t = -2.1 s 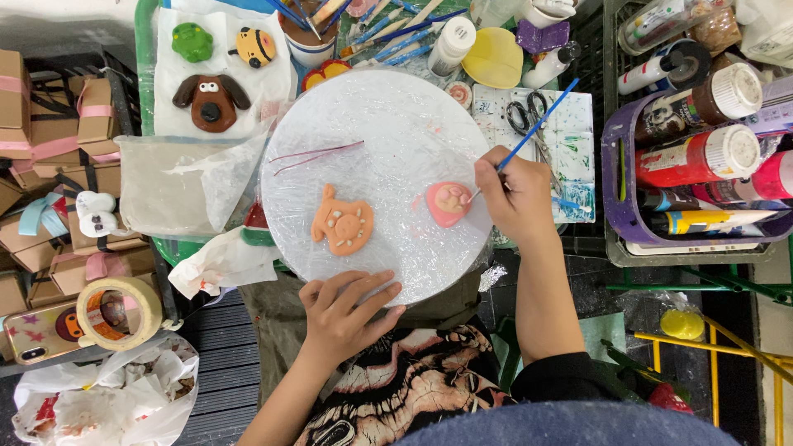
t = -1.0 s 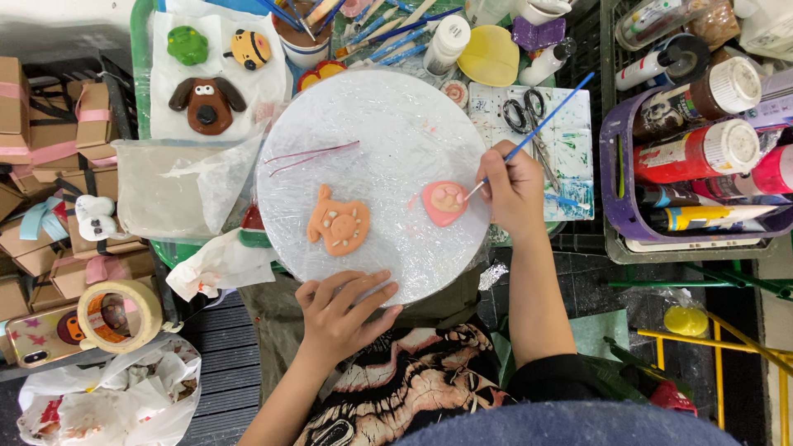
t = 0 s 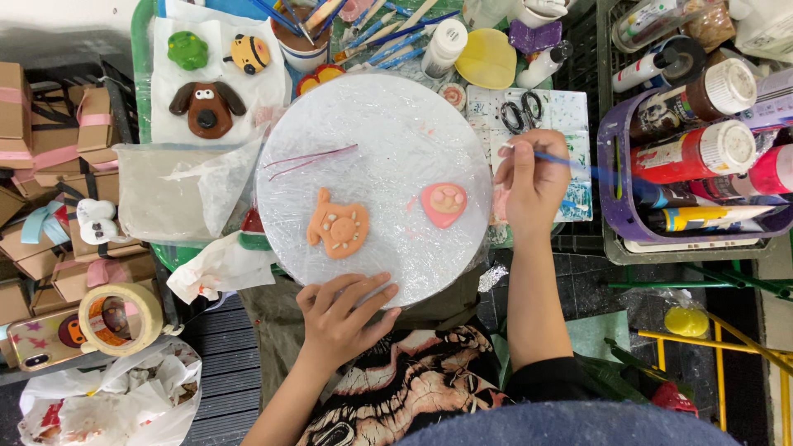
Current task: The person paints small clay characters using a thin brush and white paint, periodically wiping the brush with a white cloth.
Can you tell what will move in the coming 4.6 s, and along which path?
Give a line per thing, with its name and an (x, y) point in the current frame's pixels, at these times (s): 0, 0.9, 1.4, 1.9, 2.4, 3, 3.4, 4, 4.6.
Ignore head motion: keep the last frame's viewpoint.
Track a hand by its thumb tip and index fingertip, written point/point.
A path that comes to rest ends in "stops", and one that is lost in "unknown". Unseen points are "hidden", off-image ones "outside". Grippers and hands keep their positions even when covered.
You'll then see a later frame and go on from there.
thin blue paintbrush: (564, 162) (552, 180) (554, 178) (581, 207) (577, 220) (497, 191) (498, 186) (496, 184) (502, 188)
left hand: (395, 303)/(391, 289) (396, 302)/(391, 289) (397, 303)/(393, 288) (418, 337)/(413, 312) (362, 247)/(353, 217) (364, 205)/(354, 167) stops
right hand: (522, 143)/(519, 144) (509, 172)/(499, 185) (505, 169)/(498, 181) (540, 181)/(545, 181) (556, 190)/(552, 191) (461, 164)/(475, 165) (464, 164)/(476, 165) (463, 163)/(474, 162) (471, 164)/(483, 164)

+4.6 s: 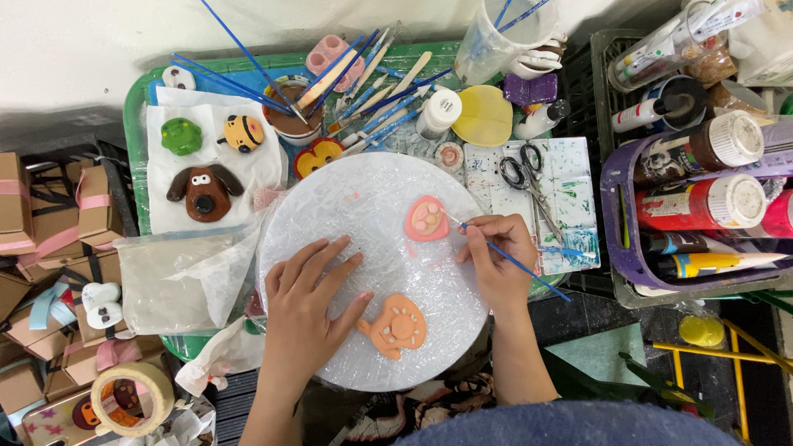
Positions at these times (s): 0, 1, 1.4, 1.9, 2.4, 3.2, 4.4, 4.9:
thin blue paintbrush: (506, 255) (494, 263) (499, 262) (512, 264) (502, 149) (434, 137) (419, 139) (420, 134)
right hand: (472, 232)/(485, 231) (458, 243)/(471, 237) (463, 240)/(477, 236) (473, 237)/(487, 233) (467, 176)/(467, 183) (419, 170)/(426, 176) (409, 174)/(419, 178) (410, 167)/(416, 169)

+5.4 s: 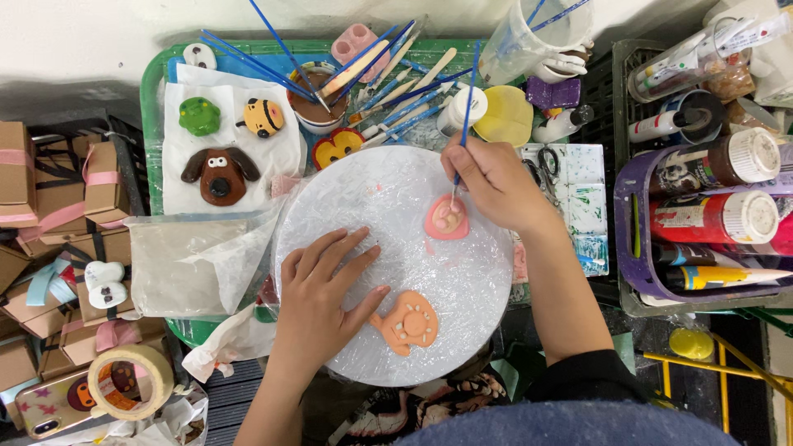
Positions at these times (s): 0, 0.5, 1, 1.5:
right hand: (453, 150)/(456, 172) (454, 146)/(456, 168) (449, 151)/(452, 172) (440, 160)/(442, 163)

